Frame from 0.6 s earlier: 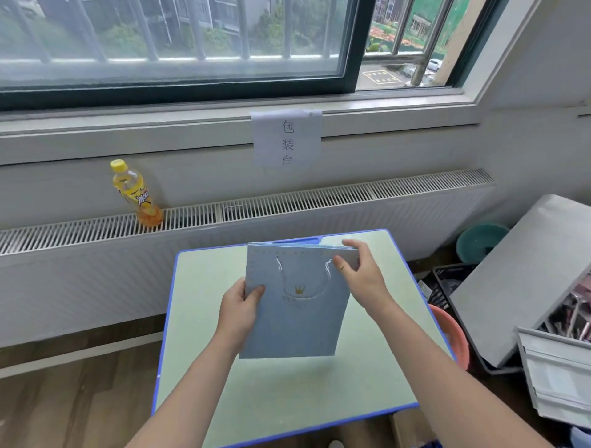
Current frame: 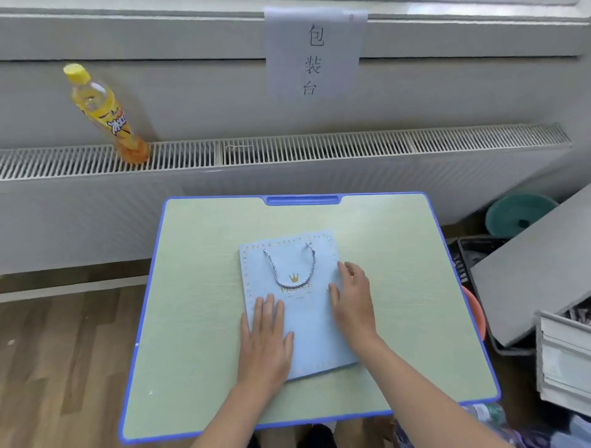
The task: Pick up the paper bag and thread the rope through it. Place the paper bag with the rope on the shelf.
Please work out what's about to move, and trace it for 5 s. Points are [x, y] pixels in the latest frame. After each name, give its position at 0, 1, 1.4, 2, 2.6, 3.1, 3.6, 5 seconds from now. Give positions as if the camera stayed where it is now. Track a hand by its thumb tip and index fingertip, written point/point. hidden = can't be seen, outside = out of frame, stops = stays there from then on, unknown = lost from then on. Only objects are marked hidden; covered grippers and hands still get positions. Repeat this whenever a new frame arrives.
light blue paper bag with rope handles: [298, 305] [300, 308] [303, 318] [142, 383] outside hidden hidden hidden
left hand: [286, 328]/[277, 304] [280, 277]/[262, 256] [251, 301]/[251, 299] outside outside unknown
right hand: [336, 284]/[340, 264] [315, 267]/[318, 244] [336, 276]/[337, 260] [187, 283]/[174, 276] outside unknown

